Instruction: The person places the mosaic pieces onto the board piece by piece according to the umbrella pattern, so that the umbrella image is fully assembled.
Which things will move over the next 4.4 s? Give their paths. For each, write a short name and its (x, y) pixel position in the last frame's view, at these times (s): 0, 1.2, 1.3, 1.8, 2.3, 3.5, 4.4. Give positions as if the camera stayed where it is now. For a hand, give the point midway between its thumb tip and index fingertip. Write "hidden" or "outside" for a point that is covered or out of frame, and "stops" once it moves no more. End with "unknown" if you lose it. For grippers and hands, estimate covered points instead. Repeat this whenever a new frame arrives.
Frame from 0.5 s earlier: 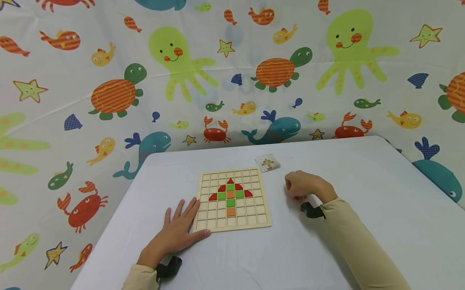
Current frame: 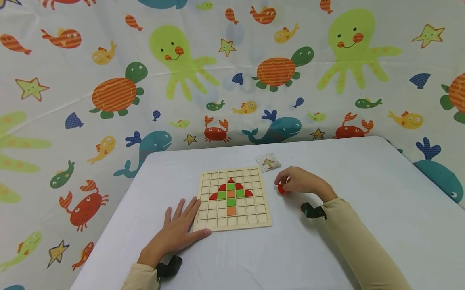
red quarter-circle mosaic piece: (281, 189) (235, 203) (234, 206) (232, 209) (231, 211) (231, 220) (230, 221)
right hand: (276, 188) (231, 204) (230, 206) (227, 210) (226, 213) (228, 219) (229, 221)

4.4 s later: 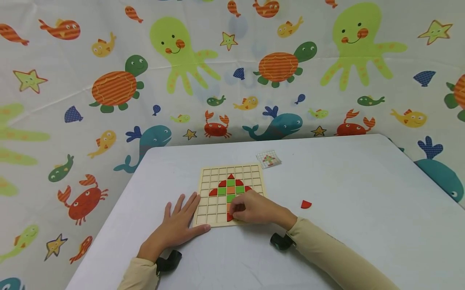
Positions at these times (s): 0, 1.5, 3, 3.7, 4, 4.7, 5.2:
red quarter-circle mosaic piece: (306, 205) (306, 205) (289, 189) (287, 182) stops
right hand: (229, 217) (303, 204) (283, 192) stops

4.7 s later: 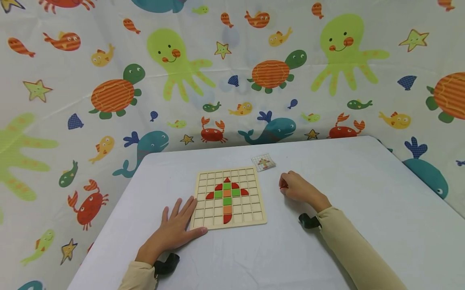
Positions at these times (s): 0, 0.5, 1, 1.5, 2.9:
red quarter-circle mosaic piece: (283, 184) (282, 184) (267, 188) (232, 194) (219, 218)
right hand: (278, 191) (276, 190) (261, 188) (227, 193) (211, 222)

